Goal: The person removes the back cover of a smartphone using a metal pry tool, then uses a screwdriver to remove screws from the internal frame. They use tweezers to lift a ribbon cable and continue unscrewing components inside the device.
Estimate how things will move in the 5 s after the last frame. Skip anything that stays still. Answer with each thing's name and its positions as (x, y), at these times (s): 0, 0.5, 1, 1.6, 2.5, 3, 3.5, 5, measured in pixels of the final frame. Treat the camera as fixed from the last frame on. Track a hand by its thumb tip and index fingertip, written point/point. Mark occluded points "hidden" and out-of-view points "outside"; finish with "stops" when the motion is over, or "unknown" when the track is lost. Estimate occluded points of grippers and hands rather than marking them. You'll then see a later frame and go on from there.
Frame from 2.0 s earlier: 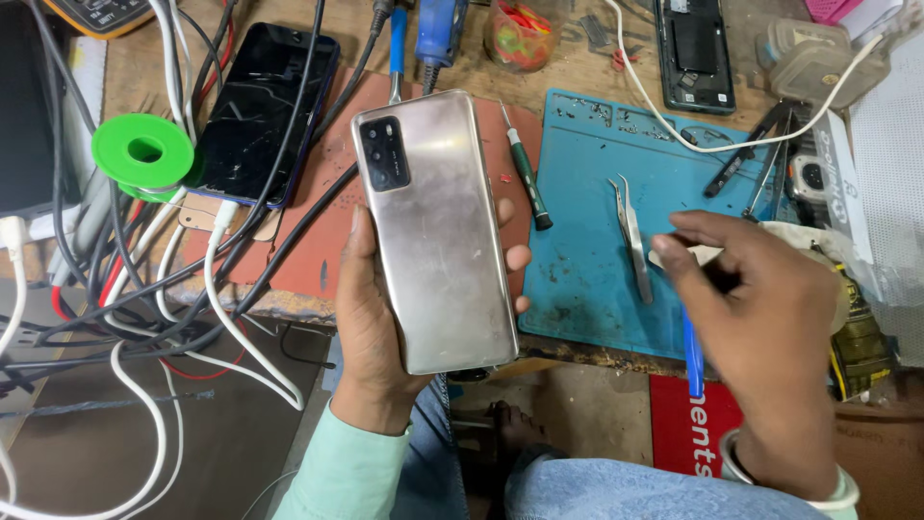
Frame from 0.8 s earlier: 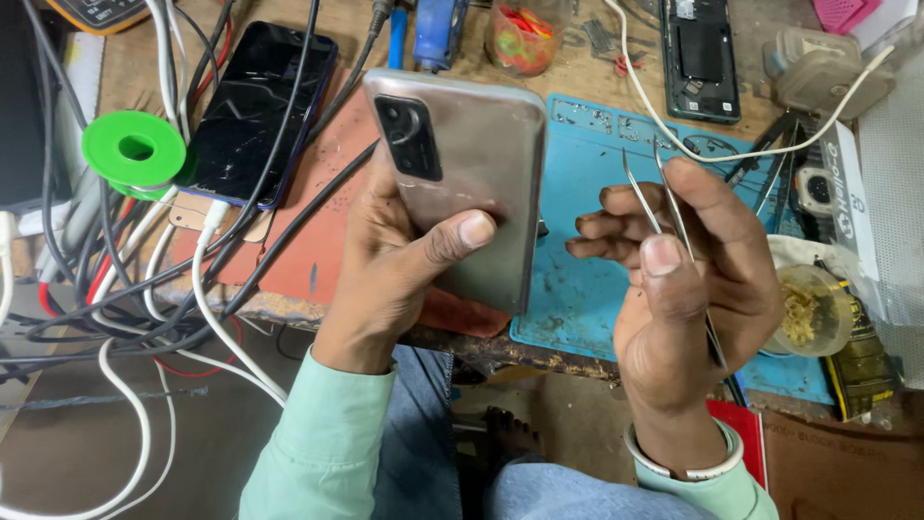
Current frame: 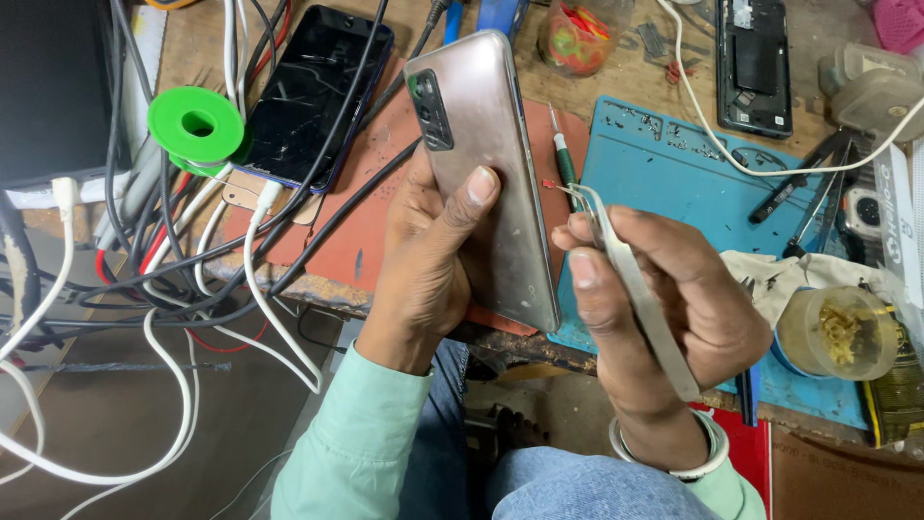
smartphone body: (488, 181) (474, 177) (471, 173) (476, 169) (500, 180) (472, 166) (486, 164) (523, 160)
phone back cover: (484, 181) (471, 177) (469, 173) (473, 169) (497, 180) (467, 166) (475, 164) (476, 156)
curved metal tweezers: (635, 289) (582, 325) (581, 322) (578, 318) (640, 314) (617, 350) (609, 364) (625, 342)
left hand: (486, 177)/(483, 137) (481, 179)/(476, 128) (483, 176)/(475, 123) (489, 175)/(479, 123) (509, 191)/(502, 134) (471, 155)/(455, 116) (538, 234)/(459, 97) (504, 242)/(470, 87)
right hand: (591, 261)/(625, 215) (535, 295)/(564, 267) (542, 287)/(567, 261) (547, 281)/(563, 261) (583, 286)/(606, 268) (563, 325)/(577, 301) (553, 329)/(570, 302) (564, 309)/(587, 284)

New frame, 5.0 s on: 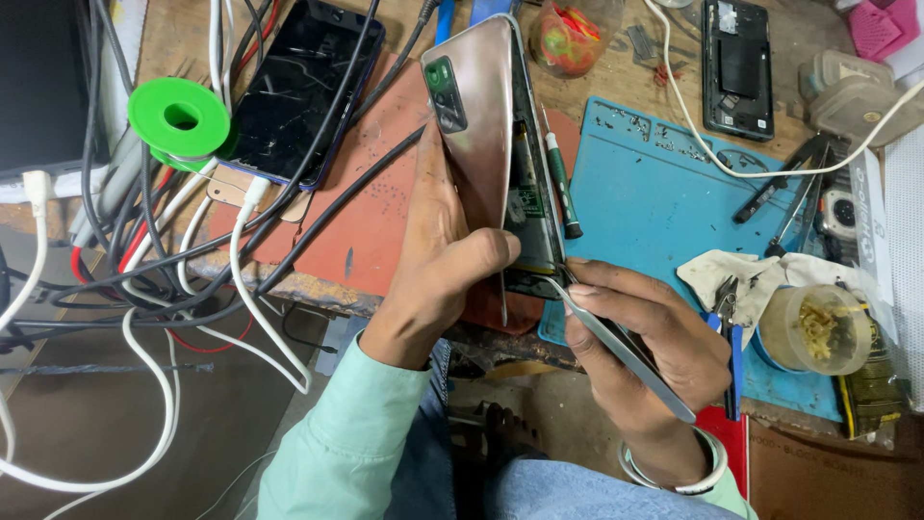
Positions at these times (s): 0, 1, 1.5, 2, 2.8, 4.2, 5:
smartphone body: (523, 166) (489, 167) (483, 166) (493, 158) (461, 258) (469, 270) (465, 258)
phone back cover: (476, 162) (471, 166) (471, 164) (484, 161) (461, 258) (469, 270) (464, 255)
curved metal tweezers: (624, 347) (690, 250) (641, 227) (655, 238) stops
left hand: (505, 248)/(470, 93) (514, 235)/(457, 87) (508, 225)/(463, 108) (519, 206)/(450, 114) (431, 280)/(357, 222) (510, 337)/(520, 221) (503, 338)/(518, 210)
right hand: (564, 314)/(587, 289) (677, 262)/(673, 258) (666, 261)/(683, 228) (552, 299)/(568, 236) (504, 342)/(555, 237) (556, 334)/(593, 221) (530, 344)/(561, 293)

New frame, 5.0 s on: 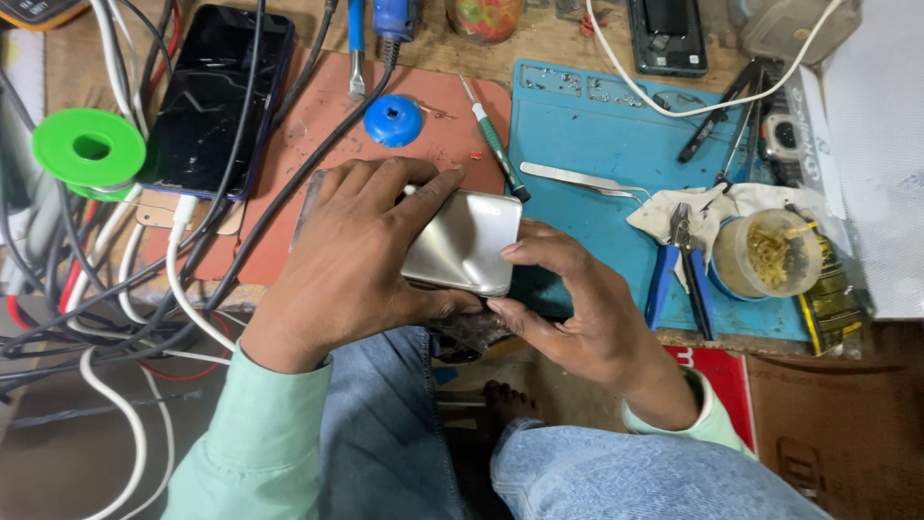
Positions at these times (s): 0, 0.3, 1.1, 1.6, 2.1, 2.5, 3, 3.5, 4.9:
smartphone body: (411, 234) (415, 230) (418, 226) (413, 230) (416, 226) (415, 234) (416, 235) (409, 235) (432, 240)
phone back cover: (411, 231) (415, 227) (418, 226) (413, 230) (416, 228) (415, 234) (416, 235) (409, 235) (432, 243)
left hand: (465, 308)/(454, 176) (459, 294)/(453, 168) (473, 296)/(454, 142) (346, 162)/(351, 116) (374, 196)/(358, 153) (319, 146)/(330, 146) (264, 134)/(335, 121) (195, 149)/(314, 104) (305, 157)/(418, 116)
right hand: (496, 309)/(512, 252) (503, 303)/(506, 260) (519, 303)/(537, 157) (453, 234)/(479, 138) (449, 228)/(464, 187) (452, 223)/(462, 195) (461, 206)/(479, 170) (471, 204)/(494, 174) (424, 149)/(423, 133)

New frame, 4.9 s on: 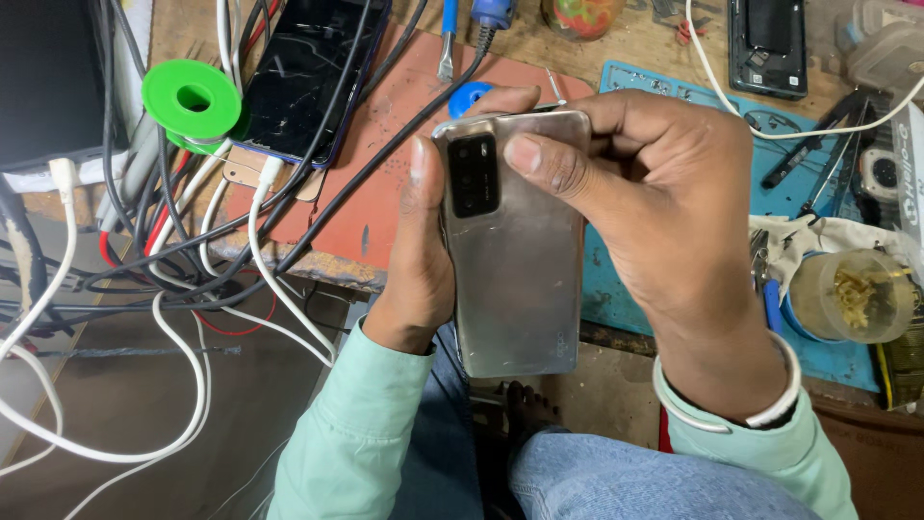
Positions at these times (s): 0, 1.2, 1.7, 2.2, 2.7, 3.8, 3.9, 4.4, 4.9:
smartphone body: (517, 241) (463, 190) (477, 202) (582, 158) (611, 179) (728, 166) (748, 170) (793, 176) (774, 175)
phone back cover: (517, 244) (352, 256) (470, 203) (521, 183) (484, 202) (416, 196) (425, 182) (330, 227) (456, 166)
left hand: (409, 142)/(516, 114) (275, 134)/(396, 50) (296, 153)/(461, 89) (523, 225)/(457, 65) (449, 183)/(506, 154) (350, 180)/(294, 110) (399, 192)/(274, 130) (370, 259)/(213, 244) (488, 210)/(393, 169)
right hand: (528, 148)/(529, 132) (439, 374)/(394, 248) (497, 247)/(549, 157) (556, 209)/(616, 186) (608, 213)/(616, 187) (714, 200)/(723, 175) (731, 203)/(739, 180) (767, 213)/(774, 189) (747, 212)/(761, 187)

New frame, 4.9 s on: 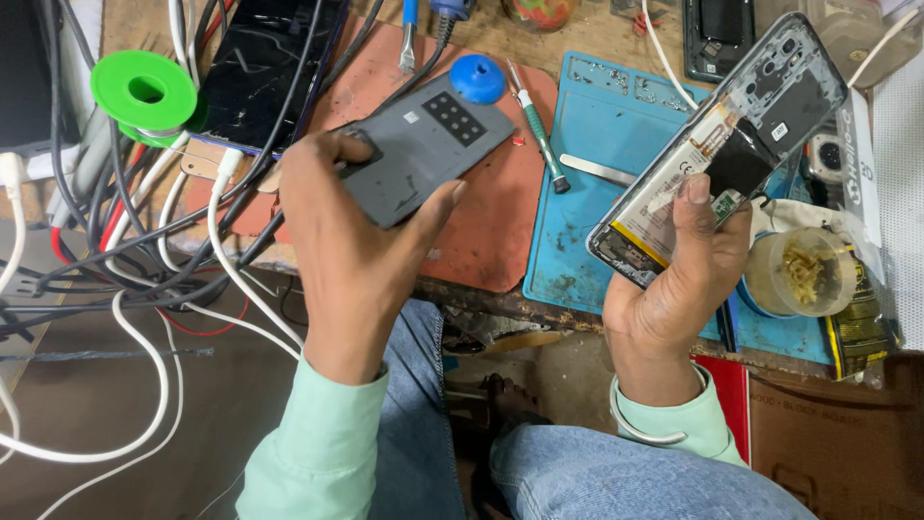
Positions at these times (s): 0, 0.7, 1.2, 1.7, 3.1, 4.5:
smartphone body: (718, 153) (710, 151) (634, 157) (473, 246) (477, 223) (476, 212)
phone back cover: (414, 149) (479, 94) stops
green precision screwdriver: (537, 130) (537, 130) (537, 130) (537, 130) (641, 99) (511, 81)
left hand: (452, 195)/(353, 154) (483, 162)/(431, 104) (497, 140)/(431, 104) (415, 284)/(370, 149) (491, 278)/(387, 138) (445, 195)/(395, 151)
right hand: (694, 188)/(708, 166) (687, 187)/(706, 159) (618, 196)/(636, 172) (486, 260)/(484, 192) (637, 124)/(623, 117) (519, 60)/outside

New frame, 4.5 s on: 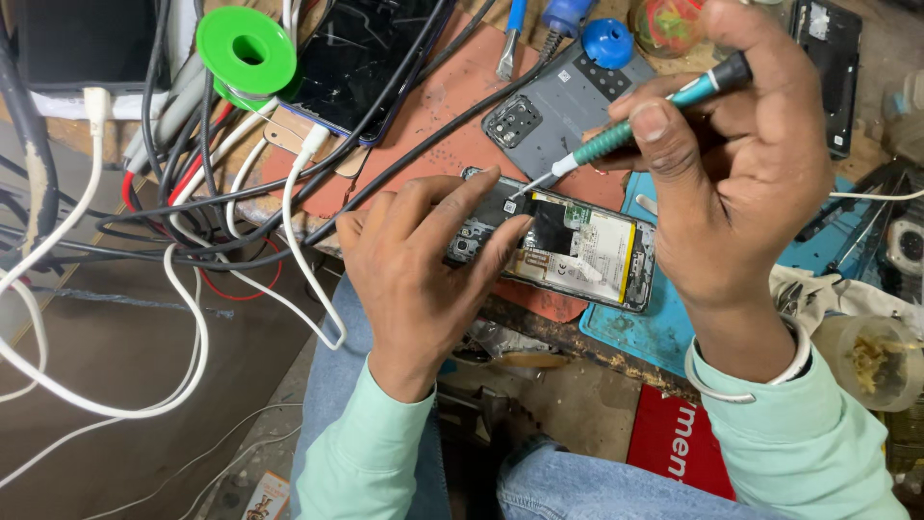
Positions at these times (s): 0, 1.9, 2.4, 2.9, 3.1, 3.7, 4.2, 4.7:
green precision screwdriver: (635, 127) hidden hidden outside outside (600, 137) (592, 131) (582, 132)
blue-handled cutting pliers: (769, 353) (769, 353) (769, 353) (796, 300) (798, 283) stops
stained white cloth: (816, 296) (816, 296) (816, 296) (790, 271) (798, 249) stops
clear plastic tub of flux: (873, 361) (873, 361) (873, 361) (892, 355) (889, 335) stops

